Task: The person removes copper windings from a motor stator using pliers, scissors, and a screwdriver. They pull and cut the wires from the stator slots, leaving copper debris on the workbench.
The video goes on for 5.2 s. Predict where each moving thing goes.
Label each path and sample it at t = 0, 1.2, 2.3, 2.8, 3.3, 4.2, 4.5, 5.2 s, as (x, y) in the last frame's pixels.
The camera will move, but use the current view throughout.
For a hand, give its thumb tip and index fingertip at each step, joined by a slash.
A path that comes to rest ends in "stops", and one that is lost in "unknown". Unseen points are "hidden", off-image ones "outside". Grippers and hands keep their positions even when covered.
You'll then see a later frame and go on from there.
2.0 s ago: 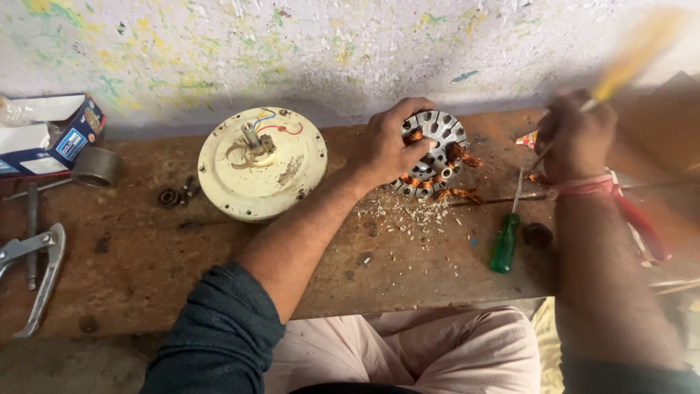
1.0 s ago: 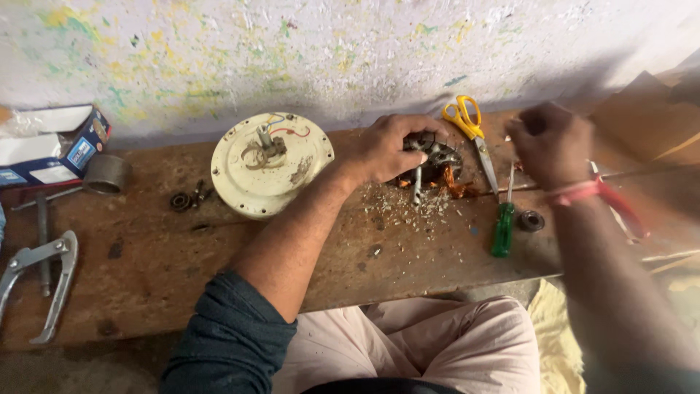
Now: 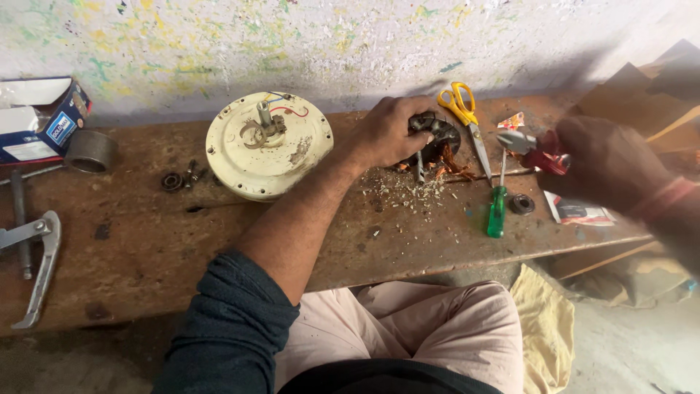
red-handled pliers: (540, 152) (489, 173) (493, 173) (477, 156) (485, 180) (549, 178) (570, 177) (570, 177)
twisted bundle of copper wire: hidden hidden (437, 166) (434, 167) (438, 163) (421, 195) stops
left hand: (431, 136)/(439, 118) (423, 144)/(426, 127) (448, 142)/(423, 132) (442, 136)/(423, 130) (446, 130)/(433, 109) (427, 117)/(428, 93) (435, 124)/(445, 79) (437, 126)/(440, 94)
right hand: (534, 171)/(552, 153) (511, 187)/(498, 176) (500, 176)/(497, 174) (483, 166)/(484, 146) (484, 202)/(488, 189) (513, 156)/(522, 156) (439, 137)/(453, 137) (442, 149)/(446, 150)

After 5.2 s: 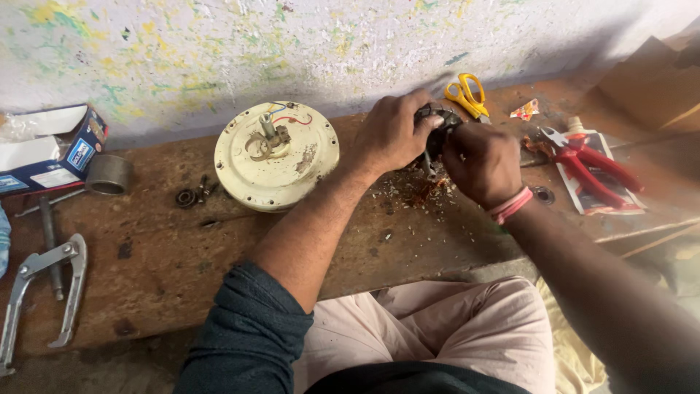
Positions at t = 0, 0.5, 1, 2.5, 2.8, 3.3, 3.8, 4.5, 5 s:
round metal motor stator with copper windings: (436, 131) (440, 131) (440, 131) (437, 136) (440, 145) (419, 138) (429, 144) stops
red-handled pliers: (585, 164) (585, 164) (585, 164) (585, 164) (585, 164) (580, 158) (587, 148) (510, 176) (503, 171)
left hand: (439, 121)/(440, 87) (441, 120)/(442, 84) (441, 122)/(440, 94) (443, 121)/(444, 90) (444, 128)/(442, 110) (429, 128)/(422, 112) (434, 141)/(427, 128) (434, 150)/(434, 130) (438, 150)/(441, 129)
right hand: (446, 144)/(450, 145) (440, 148)/(447, 141) (449, 155)/(449, 148) (450, 161)/(454, 167) (449, 169)/(449, 161) (573, 171)/(599, 162) (578, 174)/(580, 153) (519, 204)/(515, 200) (508, 191)/(514, 188)

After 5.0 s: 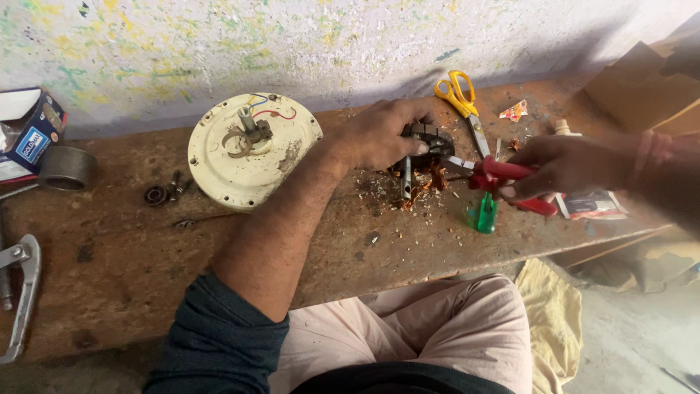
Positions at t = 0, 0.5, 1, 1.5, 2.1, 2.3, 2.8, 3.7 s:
red-handled pliers: (498, 177) (503, 177) (495, 175) (489, 166) (483, 167) (501, 170) (507, 176) (507, 181)
right hand: (500, 197)/(506, 193) (510, 184)/(506, 190) (514, 188)/(503, 182) (489, 197)/(499, 191) (495, 180)/(487, 158) (501, 197)/(483, 175) (498, 188)/(504, 201) (498, 207)/(489, 209)

